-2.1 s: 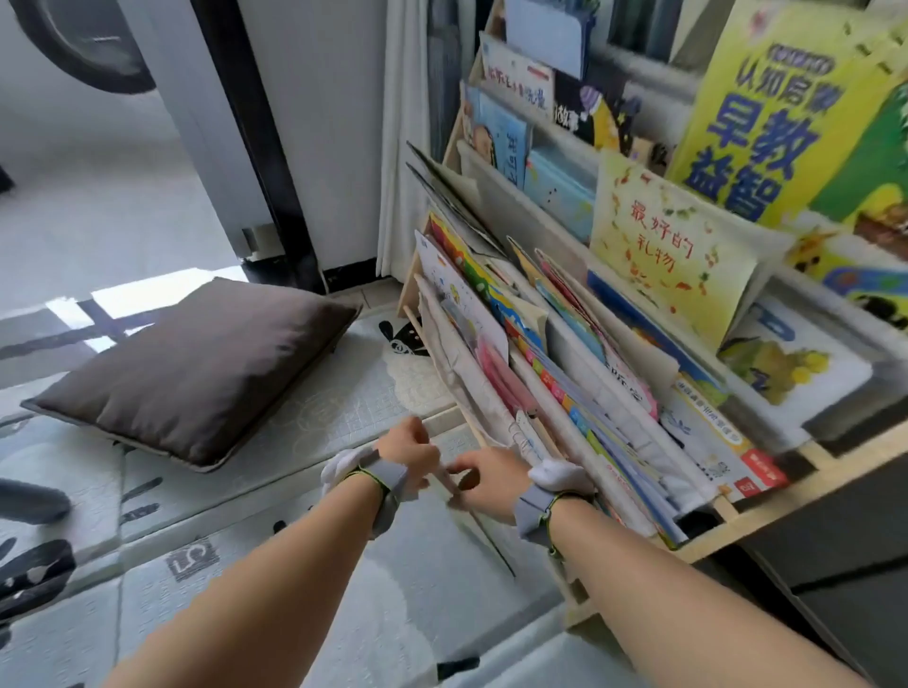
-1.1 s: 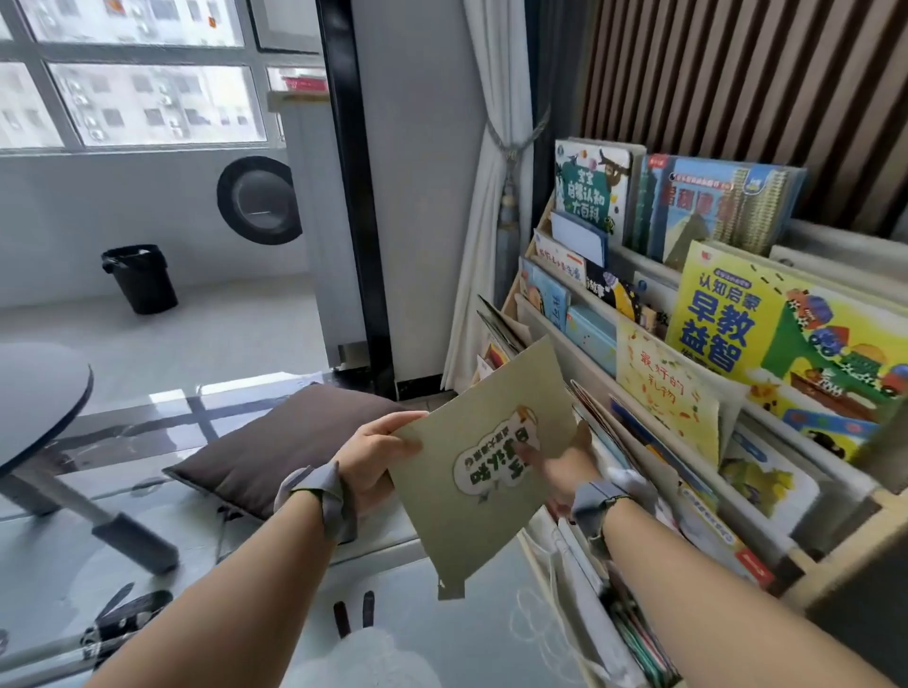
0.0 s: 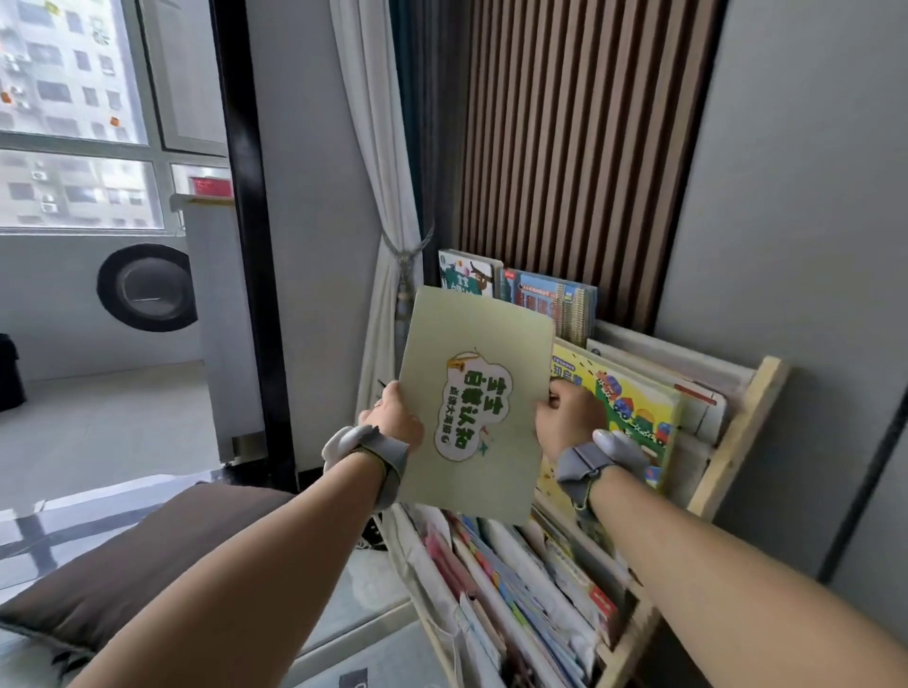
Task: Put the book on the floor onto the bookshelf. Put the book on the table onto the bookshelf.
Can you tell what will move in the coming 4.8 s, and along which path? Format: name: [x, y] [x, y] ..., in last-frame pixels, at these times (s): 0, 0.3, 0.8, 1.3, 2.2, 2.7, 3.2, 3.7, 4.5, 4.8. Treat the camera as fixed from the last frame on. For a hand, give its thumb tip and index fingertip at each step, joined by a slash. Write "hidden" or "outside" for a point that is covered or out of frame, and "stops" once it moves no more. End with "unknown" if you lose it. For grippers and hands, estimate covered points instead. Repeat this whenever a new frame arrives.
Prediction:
pale green thin book: [475, 407] [538, 346] [588, 342] [582, 366] [585, 376] [573, 405] [590, 461] [594, 493] hidden hidden
left hand: [405, 418]/[401, 393] [494, 382]/[486, 332] [587, 374]/[572, 322] [587, 393]/[577, 347] [578, 417]/[564, 364] [569, 432]/[548, 385] [576, 427]/[588, 393] [562, 472]/[586, 437] [226, 462]/[219, 423] outside
right hand: [545, 402]/[550, 418] [598, 358]/[605, 377] [651, 357]/[652, 368] [636, 389]/[640, 398] [636, 388]/[638, 397] [620, 429]/[622, 436] [621, 471]/[613, 480] [618, 486]/[610, 482] [262, 440]/[249, 440] outside

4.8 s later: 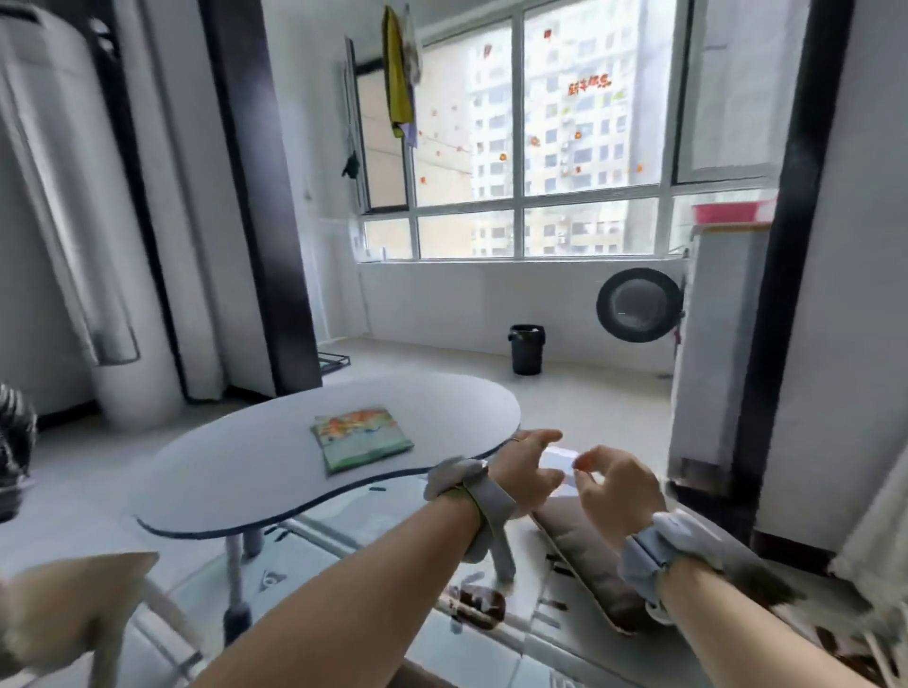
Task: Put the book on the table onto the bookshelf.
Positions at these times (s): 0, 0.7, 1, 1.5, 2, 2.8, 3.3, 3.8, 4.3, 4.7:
green picture book with orange bus: [362, 437] [362, 437] [362, 437] [357, 444] [357, 450] [330, 519] [212, 606] outside outside outside
left hand: [555, 467]/[553, 428] [360, 465]/[349, 437] [362, 466]/[348, 447] [324, 494]/[341, 473] [325, 481]/[335, 484] [305, 487]/[290, 438] [124, 602]/[127, 585] outside outside outside
right hand: [578, 460]/[570, 458] [374, 471]/[373, 460] [365, 475]/[369, 463] [358, 481]/[372, 477] [355, 480]/[382, 481] [374, 478]/[350, 463] [229, 577]/[251, 549] outside/[181, 668] outside outside

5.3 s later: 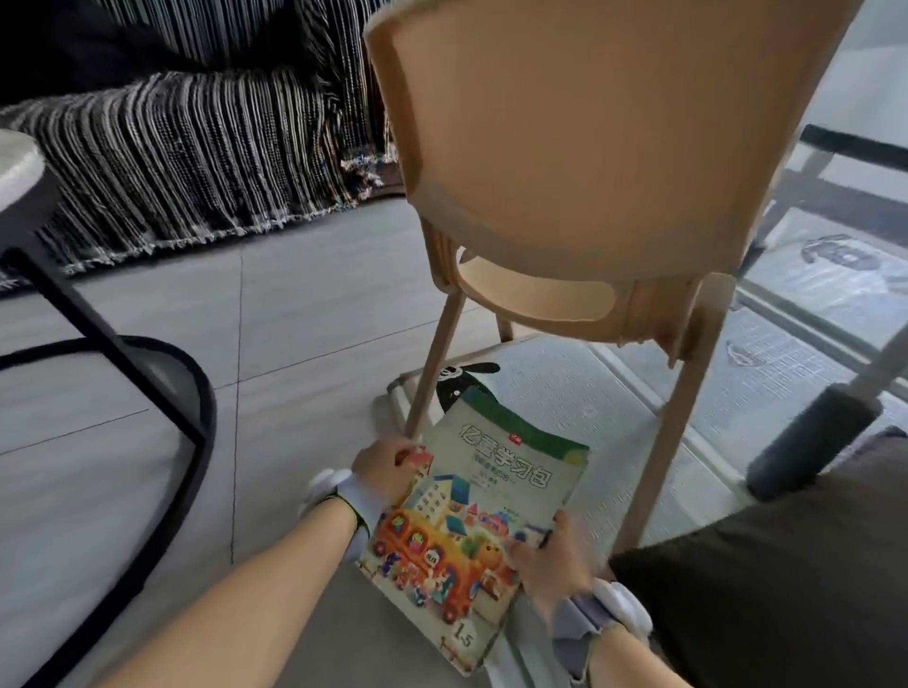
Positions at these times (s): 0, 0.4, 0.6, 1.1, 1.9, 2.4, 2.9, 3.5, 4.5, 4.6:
green picture book with orange bus: [472, 522] [469, 516] [467, 527] [481, 545] outside hidden hidden hidden hidden hidden
blue thin book: [542, 459] [567, 472] [564, 468] [607, 481] hidden hidden hidden hidden hidden hidden
left hand: [427, 453]/[424, 455] [428, 468]/[425, 458] [436, 476]/[416, 449] [465, 481]/[454, 471] outside unknown
right hand: [505, 544]/[530, 519] [517, 528]/[541, 516] [528, 524]/[528, 502] [540, 529]/[575, 521] outside unknown

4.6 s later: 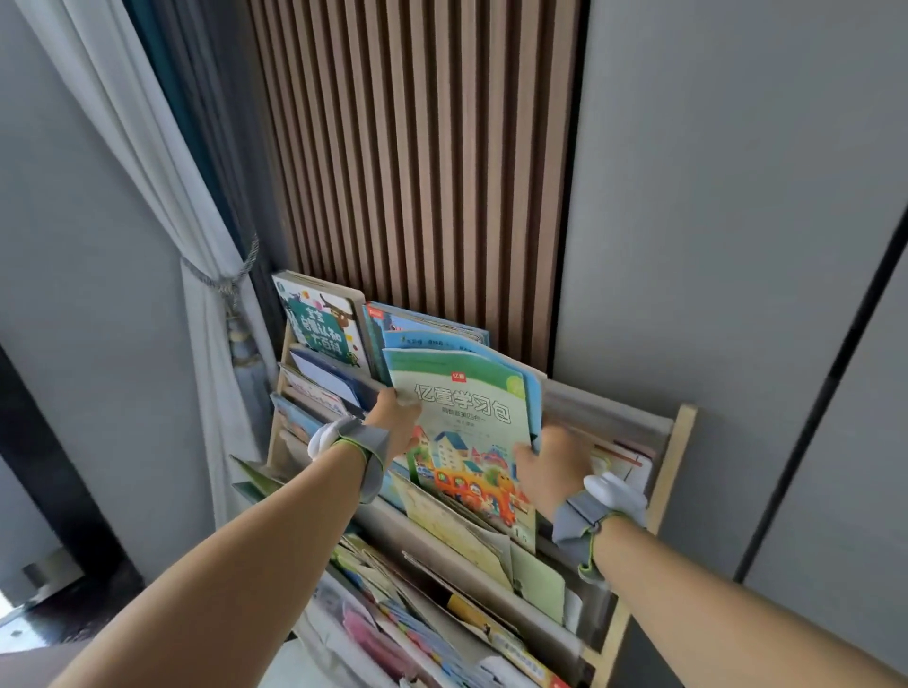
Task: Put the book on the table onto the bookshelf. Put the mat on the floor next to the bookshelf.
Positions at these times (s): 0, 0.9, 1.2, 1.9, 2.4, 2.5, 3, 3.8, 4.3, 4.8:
green picture book with orange bus: [465, 437] [465, 437] [465, 444] [486, 496] [499, 529] [498, 523] [490, 525] hidden hidden hidden
blue thin book: [531, 397] [537, 395] [531, 404] [530, 505] [508, 521] [504, 516] [497, 516] hidden hidden hidden
left hand: [419, 407]/[407, 395] [419, 411]/[398, 401] [413, 417]/[400, 408] [429, 473]/[456, 419] [471, 514]/[483, 474] [475, 509]/[482, 473] [481, 507]/[480, 479] outside unknown
right hand: [523, 443]/[526, 462] [513, 450]/[515, 461] [516, 452]/[517, 462] [520, 533]/[531, 550] [532, 535]/[528, 537] [531, 537]/[524, 530] [496, 523]/[517, 531] outside unknown

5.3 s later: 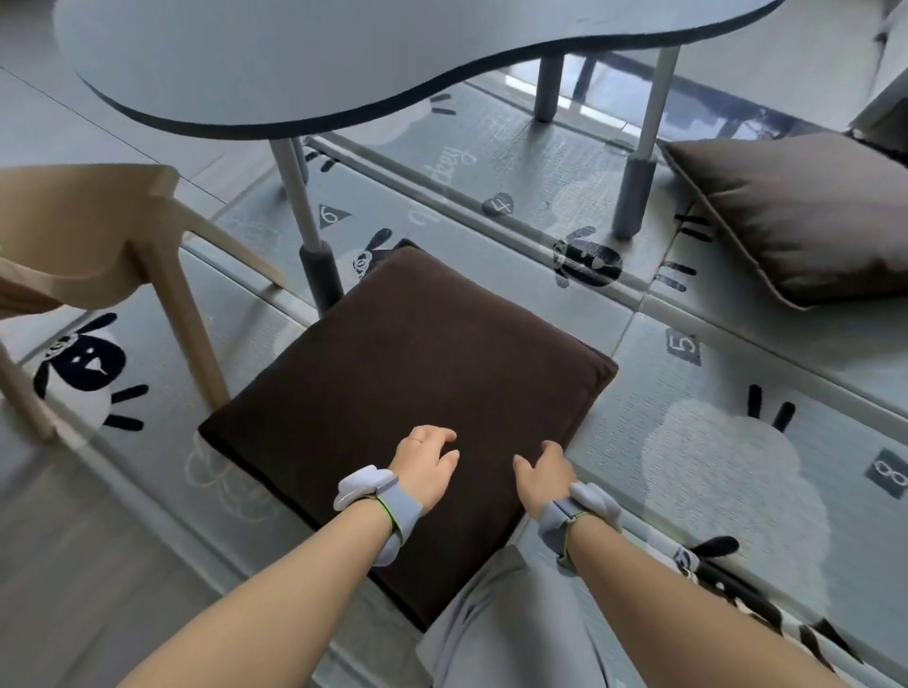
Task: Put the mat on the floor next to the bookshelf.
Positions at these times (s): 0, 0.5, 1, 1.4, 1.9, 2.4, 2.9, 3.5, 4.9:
dark brown square cushion: [411, 411] [411, 411] [414, 415] [423, 417] [529, 426] [865, 526] outside outside hidden
left hand: [453, 447]/[454, 431] [455, 437]/[454, 421] [437, 448]/[454, 436] [443, 445]/[456, 434] [542, 394]/[533, 335] outside outside outside outside
right hand: [518, 453]/[549, 443] [478, 437]/[549, 433] [517, 444]/[524, 417] [514, 428]/[521, 451] [623, 335]/[638, 359] outside unknown

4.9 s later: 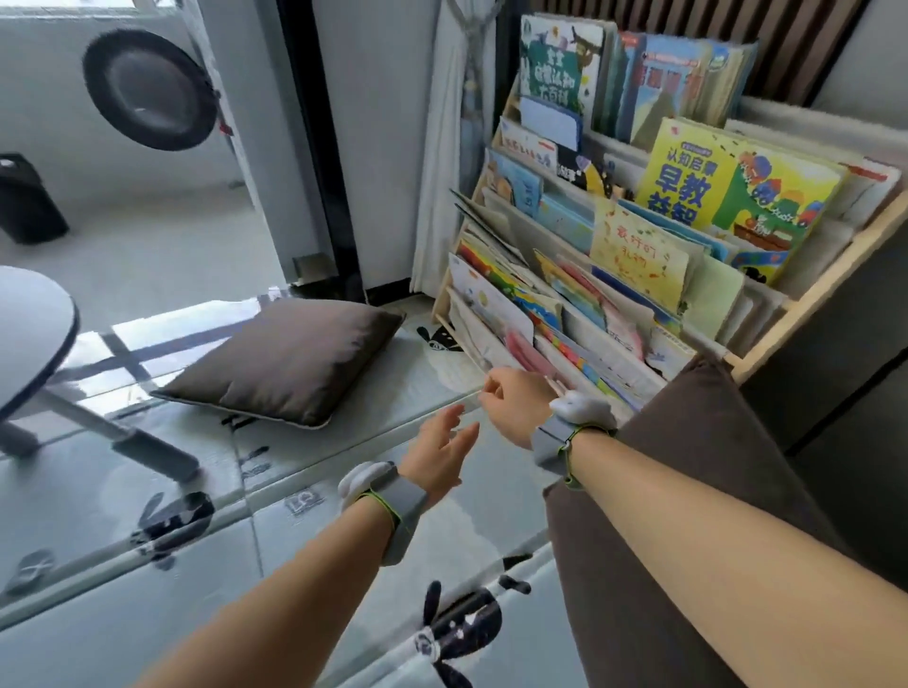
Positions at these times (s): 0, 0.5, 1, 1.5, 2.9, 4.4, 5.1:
brown square cushion with pale seam: [284, 359] [284, 359] [284, 359] [284, 359] [299, 351] [344, 255] [378, 229]
left hand: [474, 421]/[462, 403] [193, 277]/[202, 271] [220, 191]/[216, 195] [238, 130]/[230, 136] [307, 331]/[284, 328] [319, 257]/[315, 209] [358, 230]/[360, 203]
right hand: [485, 392]/[486, 401] [254, 247]/[262, 262] [255, 168]/[263, 180] [289, 165]/[290, 175] [338, 327]/[365, 313] [357, 236]/[368, 233] [397, 211]/[409, 200]

